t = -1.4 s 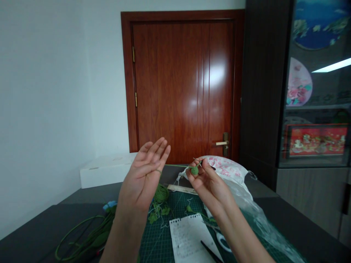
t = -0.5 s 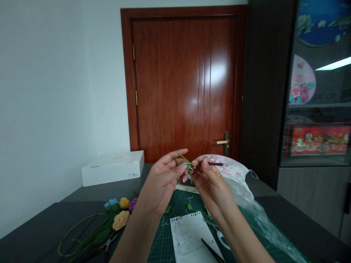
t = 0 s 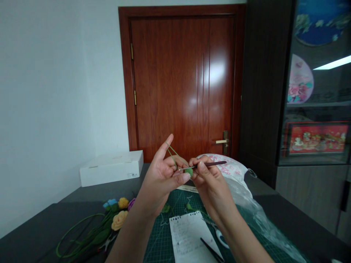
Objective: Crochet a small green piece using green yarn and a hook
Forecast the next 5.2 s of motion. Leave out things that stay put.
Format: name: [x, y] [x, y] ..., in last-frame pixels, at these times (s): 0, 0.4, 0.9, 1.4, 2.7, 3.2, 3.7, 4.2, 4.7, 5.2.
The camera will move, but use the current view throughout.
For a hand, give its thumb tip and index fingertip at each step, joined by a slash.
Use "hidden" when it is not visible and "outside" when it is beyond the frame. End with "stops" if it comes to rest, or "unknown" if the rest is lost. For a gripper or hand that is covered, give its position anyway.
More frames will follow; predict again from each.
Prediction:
crochet hook with dark purple handle: [207, 165] [214, 167] [225, 162] [241, 168] [234, 224] [226, 205] [239, 175] [212, 162] stops
small green crochet piece: [188, 172] [189, 174] [192, 173] [192, 173] [193, 172] [199, 176] [192, 172] [194, 180] [195, 187] [195, 185]
left hand: [193, 174]/[173, 137] [194, 177]/[173, 133] [198, 179]/[181, 139] [196, 175]/[181, 142] [197, 174]/[180, 148] [206, 179]/[186, 148] [194, 172]/[175, 139] [197, 180]/[185, 145] [197, 187]/[193, 148] [198, 185]/[191, 146]
right hand: [200, 162]/[198, 167] [201, 167]/[201, 168] [216, 162]/[212, 166] [220, 169]/[217, 169] [202, 188]/[201, 185] [203, 185]/[205, 191] [214, 170]/[210, 172] [209, 158]/[208, 171] [215, 160]/[210, 169] [211, 158]/[209, 173]

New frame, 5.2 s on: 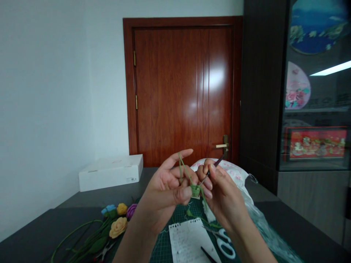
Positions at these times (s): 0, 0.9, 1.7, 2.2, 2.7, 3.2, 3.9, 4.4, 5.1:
crochet hook with dark purple handle: [214, 167] [242, 209] [214, 168] [214, 168] [209, 168] [202, 221] [186, 204] [181, 201] [186, 205]
small green crochet piece: [195, 191] [203, 190] [192, 183] [190, 178] [189, 180] [188, 230] [175, 216] [172, 214] [176, 219]
left hand: [198, 190]/[191, 152] [207, 193]/[194, 155] [197, 183]/[189, 152] [197, 181]/[186, 152] [194, 184]/[187, 157] [193, 223]/[186, 199] [179, 209]/[174, 197] [175, 206]/[169, 194] [179, 209]/[173, 195]
right hand: [211, 163]/[209, 178] [209, 193]/[209, 195] [204, 168]/[202, 174] [200, 169]/[199, 174] [195, 170]/[196, 176] [190, 213]/[192, 219] [187, 241]/[187, 245] [201, 225]/[194, 217] [204, 206]/[205, 208]

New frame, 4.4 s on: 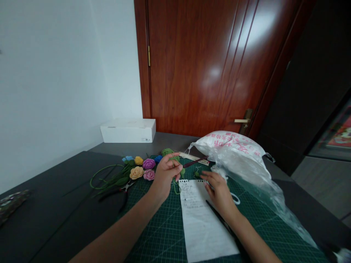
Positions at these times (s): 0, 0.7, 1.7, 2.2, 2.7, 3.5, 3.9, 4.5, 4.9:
crochet hook with dark purple handle: [192, 163] [197, 167] [212, 184] [206, 185] [205, 186] [205, 186] [205, 185] [202, 184] [192, 179]
small green crochet piece: [182, 172] [186, 176] [194, 189] [193, 192] [194, 193] [195, 193] [195, 193] [187, 189] [180, 185]
left hand: [186, 166]/[180, 155] [190, 169]/[184, 157] [198, 193]/[193, 172] [196, 198]/[191, 175] [197, 197]/[191, 174] [197, 195]/[191, 175] [197, 195]/[191, 176] [190, 185]/[186, 171] [184, 178]/[180, 168]
right hand: [207, 184]/[200, 177] [212, 171]/[212, 173] [199, 182]/[198, 187] [197, 183]/[197, 189] [198, 183]/[197, 189] [198, 183]/[198, 190] [198, 183]/[197, 189] [194, 182]/[189, 184] [196, 198]/[188, 195]

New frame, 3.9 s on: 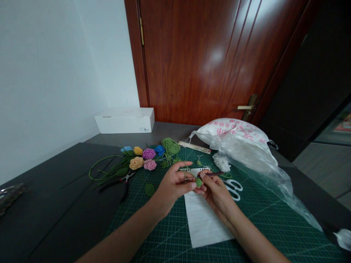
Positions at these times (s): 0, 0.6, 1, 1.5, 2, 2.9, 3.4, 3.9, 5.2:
crochet hook with dark purple handle: [208, 175] [205, 173] [194, 168] [199, 172] [209, 179] [215, 178] [226, 164] [300, 122] outside
small green crochet piece: [199, 183] [189, 179] [182, 175] [184, 178] [191, 184] [193, 179] [198, 167] [230, 127] [231, 130]
left hand: [200, 185]/[194, 165] [192, 175]/[188, 161] [185, 168]/[182, 157] [188, 172]/[184, 159] [194, 178]/[191, 163] [198, 182]/[185, 151] [206, 171]/[190, 136] [252, 126]/[207, 64] [252, 131]/[207, 81]
right hand: [201, 173]/[200, 179] [197, 171]/[191, 173] [198, 186]/[190, 184] [197, 180]/[193, 174] [194, 180]/[192, 180] [198, 178]/[197, 176] [204, 162]/[202, 162] [244, 116]/[238, 120] [327, 100]/[314, 108]

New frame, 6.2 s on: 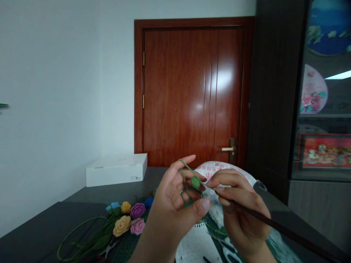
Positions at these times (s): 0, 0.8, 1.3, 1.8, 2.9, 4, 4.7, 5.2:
crochet hook with dark purple handle: [255, 215] [261, 216] [243, 222] [223, 180] [225, 179] [250, 236] [244, 214] [217, 177]
small green crochet piece: [195, 183] [197, 187] [195, 183] [200, 192] [204, 195] [194, 186] [192, 181] [196, 187]
left hand: [213, 197]/[191, 158] [207, 190]/[185, 155] [202, 183]/[177, 149] [205, 191]/[184, 150] [208, 194]/[191, 155] [204, 189]/[187, 157] [199, 182]/[179, 151] [200, 186]/[185, 153]
right hand: [219, 197]/[219, 196] [215, 197]/[222, 196] [212, 197]/[209, 199] [213, 175]/[216, 185] [218, 180]/[214, 185] [211, 200]/[207, 205] [211, 190]/[206, 190] [207, 174]/[210, 183]

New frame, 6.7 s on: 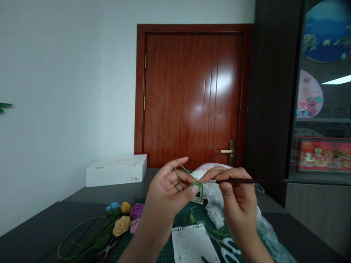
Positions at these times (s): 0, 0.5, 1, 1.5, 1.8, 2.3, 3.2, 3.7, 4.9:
crochet hook with dark purple handle: [241, 181] [236, 212] [239, 194] [228, 196] [232, 190] [224, 177] [236, 232] [227, 226] [228, 178]
small green crochet piece: [196, 186] [200, 190] [193, 183] [195, 184] [202, 195] [200, 191] [191, 184] [195, 184] [199, 196]
left hand: [200, 186]/[188, 159] [205, 189]/[193, 163] [197, 183]/[183, 153] [200, 184]/[184, 155] [205, 195]/[199, 165] [204, 190]/[195, 161] [202, 187]/[192, 164] [199, 181]/[184, 155] [200, 194]/[201, 165]
right hand: [222, 181]/[219, 183] [209, 193]/[209, 197] [215, 184]/[211, 186] [202, 186]/[206, 189] [216, 190]/[213, 192] [214, 176]/[210, 181] [203, 194]/[200, 193] [206, 195]/[201, 196] [228, 176]/[221, 185]

